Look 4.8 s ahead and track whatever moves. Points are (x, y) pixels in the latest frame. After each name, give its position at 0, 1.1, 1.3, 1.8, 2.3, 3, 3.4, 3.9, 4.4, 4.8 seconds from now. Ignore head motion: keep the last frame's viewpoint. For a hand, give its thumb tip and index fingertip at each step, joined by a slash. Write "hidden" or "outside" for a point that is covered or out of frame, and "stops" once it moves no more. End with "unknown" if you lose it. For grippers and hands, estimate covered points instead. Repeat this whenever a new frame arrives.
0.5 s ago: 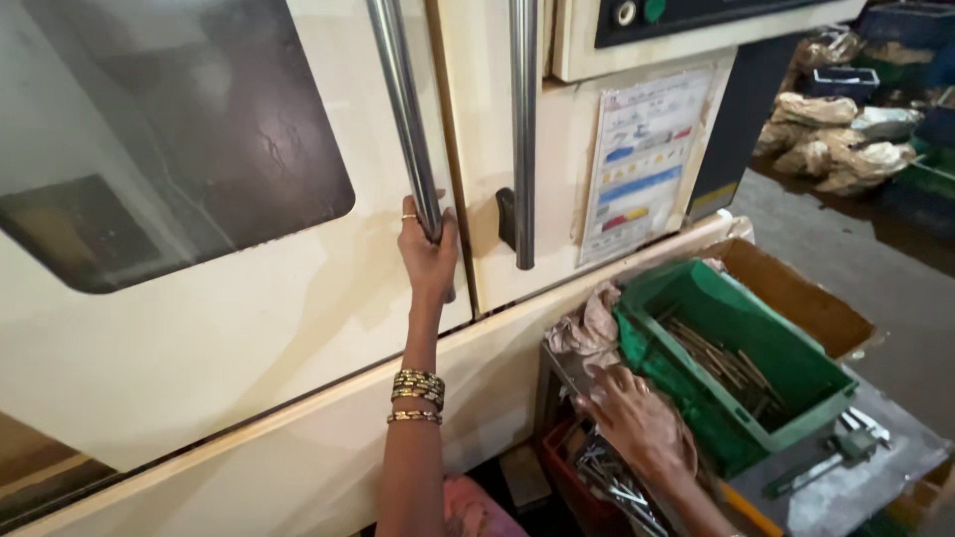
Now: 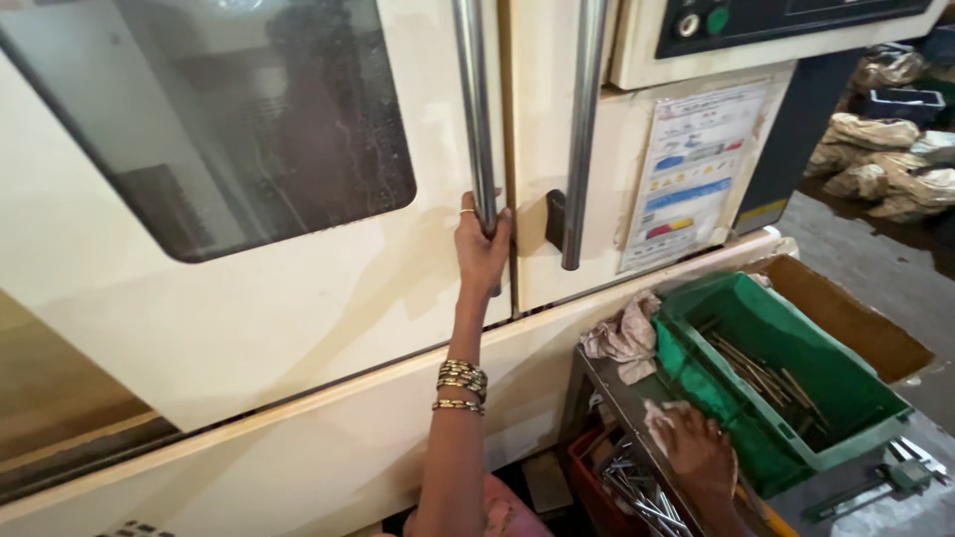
steel rod: hidden hidden hidden hidden hidden (602, 278) (580, 283) (603, 292) (645, 326) (590, 347)
left hand: (504, 209)/(495, 195) (508, 205)/(501, 196) (506, 204)/(495, 198) (503, 207)/(496, 200) (502, 207)/(494, 202) (501, 208)/(493, 202) (502, 209)/(493, 202) (503, 210)/(492, 204) (509, 252)/(473, 226) (577, 378)/(564, 381)
right hand: (663, 430)/(664, 405) (737, 360)/(754, 369) (729, 360)/(740, 363) (722, 357)/(722, 361) (725, 358)/(731, 362) (623, 279)/(618, 263) (615, 262)/(603, 256) (620, 287)/(614, 277) (647, 326)/(647, 309) (595, 342)/(589, 332)

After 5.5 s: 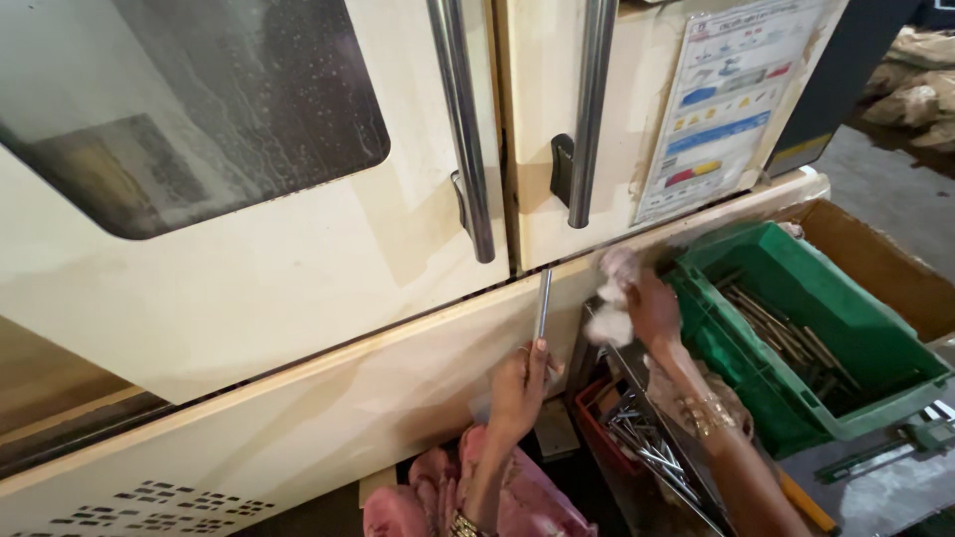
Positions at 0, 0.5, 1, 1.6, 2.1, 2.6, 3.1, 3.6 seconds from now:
steel rod: (542, 315) (561, 332) (584, 352) (544, 329) (490, 377) (333, 396) (477, 360) (755, 266)
crumpled pale pink rag: (615, 295) (545, 314) (606, 256) (507, 356) (509, 406) (597, 280) (640, 314) (640, 314)
left hand: (539, 343)/(552, 371) (570, 377)/(557, 392) (579, 404)/(572, 443) (545, 395)/(529, 392) (489, 363)/(513, 355) (305, 392)/(324, 359) (482, 365)/(481, 338) (443, 267)/(421, 234)
right hand: (625, 284)/(632, 268) (559, 302)/(531, 304) (622, 236)/(578, 240) (543, 349)/(524, 345) (498, 399)/(513, 388) (606, 309)/(621, 290) (528, 377)/(519, 353) (728, 249)/(735, 254)

